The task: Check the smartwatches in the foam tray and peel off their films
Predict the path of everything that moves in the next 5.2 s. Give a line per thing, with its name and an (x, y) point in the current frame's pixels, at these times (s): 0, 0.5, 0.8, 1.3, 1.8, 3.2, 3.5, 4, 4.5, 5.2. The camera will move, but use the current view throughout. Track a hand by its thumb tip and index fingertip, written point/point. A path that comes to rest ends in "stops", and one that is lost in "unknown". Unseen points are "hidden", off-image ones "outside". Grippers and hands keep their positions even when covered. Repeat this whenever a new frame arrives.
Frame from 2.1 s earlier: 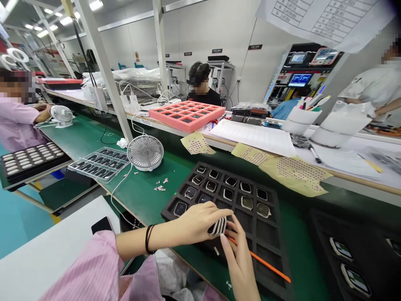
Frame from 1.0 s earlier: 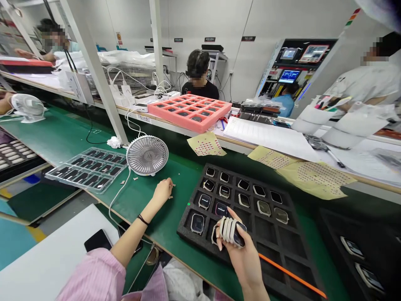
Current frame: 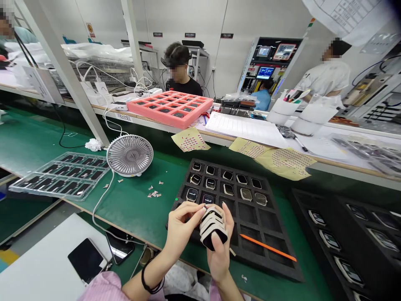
stack of smartwatches: (213, 228) (218, 231) (215, 233) (210, 243) (197, 242) (225, 232) (225, 234) (232, 236) (233, 225) (235, 224)
left hand: (205, 211)/(207, 211) (203, 236)/(206, 240) (201, 242)/(203, 250) (197, 253)/(195, 255) (185, 211)/(180, 211) (216, 214)/(216, 216) (219, 217)/(220, 218) (219, 226)/(229, 219) (219, 219)/(230, 214) (195, 168)/(196, 167)
right hand: (213, 232)/(224, 207) (221, 216)/(201, 202) (217, 217)/(196, 208) (210, 228)/(195, 223) (200, 229)/(187, 212) (227, 233)/(247, 211) (227, 237)/(248, 214) (234, 236)/(256, 218) (237, 222)/(250, 207) (240, 219)/(247, 203)

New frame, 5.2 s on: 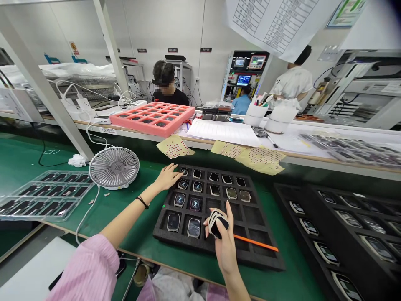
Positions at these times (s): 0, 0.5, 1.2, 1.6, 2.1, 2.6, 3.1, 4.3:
left hand: (181, 174)/(183, 173) (183, 187)/(187, 184) (197, 190)/(200, 187) (187, 173)/(189, 166) (184, 181)/(188, 173) (185, 181)/(191, 177) (178, 202)/(186, 192) (190, 215)/(200, 200)

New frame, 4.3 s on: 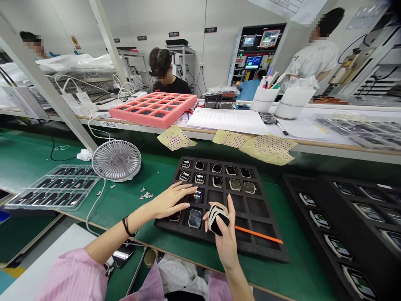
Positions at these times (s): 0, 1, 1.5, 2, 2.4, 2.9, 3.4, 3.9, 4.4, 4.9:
stack of smartwatches: (218, 220) (218, 220) (219, 220) (219, 220) (219, 220) (219, 219) (215, 215) (199, 219) stops
left hand: (189, 207)/(200, 192) (212, 182)/(221, 183) (218, 180)/(227, 180) (230, 181)/(239, 183) (229, 182)/(238, 185) (227, 184)/(240, 180) (147, 193)/(147, 193) (158, 198)/(158, 201) (190, 213)/(188, 214) (192, 210)/(192, 210)

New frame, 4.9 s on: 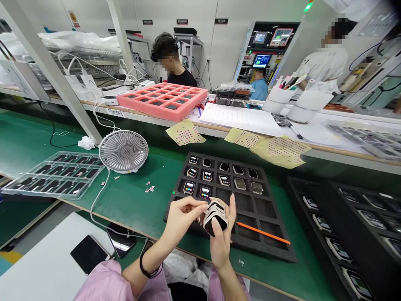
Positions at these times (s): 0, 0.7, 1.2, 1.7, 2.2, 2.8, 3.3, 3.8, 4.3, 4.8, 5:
stack of smartwatches: (215, 218) (219, 220) (220, 218) (215, 213) (221, 214) (208, 224) (201, 235) (208, 221) (217, 220) (222, 228) (226, 229)
left hand: (209, 207)/(207, 207) (211, 210)/(213, 211) (208, 215)/(215, 207) (188, 208)/(195, 199) (154, 189)/(154, 189) (204, 219)/(211, 224) (205, 231)/(209, 229) (210, 243)/(222, 207) (208, 217)/(227, 210) (228, 242)/(236, 218) (233, 243)/(244, 224)
right hand: (215, 217)/(233, 197) (219, 219)/(236, 200) (219, 217)/(237, 200) (218, 211)/(228, 194) (224, 208)/(232, 192) (209, 208)/(201, 214) (202, 219)/(190, 232) (206, 217)/(206, 196) (208, 216)/(228, 191) (217, 232)/(211, 212) (220, 233)/(216, 213)

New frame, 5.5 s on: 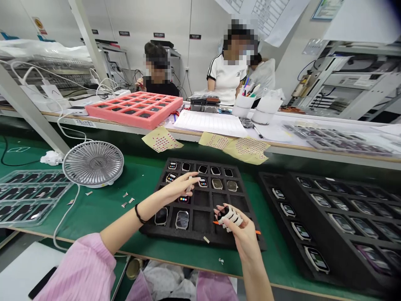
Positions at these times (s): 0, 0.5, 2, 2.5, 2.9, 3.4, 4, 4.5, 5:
left hand: (201, 180)/(200, 173) (215, 177)/(223, 181) (215, 182)/(217, 186) stops

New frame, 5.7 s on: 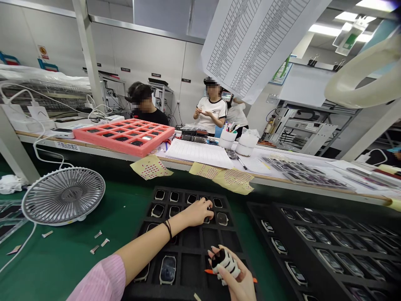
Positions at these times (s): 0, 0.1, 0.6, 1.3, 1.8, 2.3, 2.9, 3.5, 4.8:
stack of smartwatches: (225, 264) (225, 264) (225, 265) (225, 263) (227, 251) (223, 243) (204, 234) hidden hidden
silver smartwatch: (168, 269) (168, 269) (168, 269) (168, 269) (168, 269) (168, 269) (168, 269) (170, 270) (142, 267)
left hand: (206, 215)/(209, 220) (206, 215)/(209, 220) (205, 215)/(209, 220) (205, 213)/(211, 219) (194, 254)/(207, 234) (225, 262)/(228, 230) (211, 257)/(208, 231) (165, 275)/(171, 266) (138, 274)/(156, 249)
right hand: (222, 259)/(218, 246) (222, 259)/(218, 246) (221, 259)/(218, 246) (221, 260)/(219, 243) (225, 245)/(221, 232) (223, 233)/(215, 230) (224, 229)/(220, 222) (228, 245)/(224, 241) (193, 281)/(187, 254)

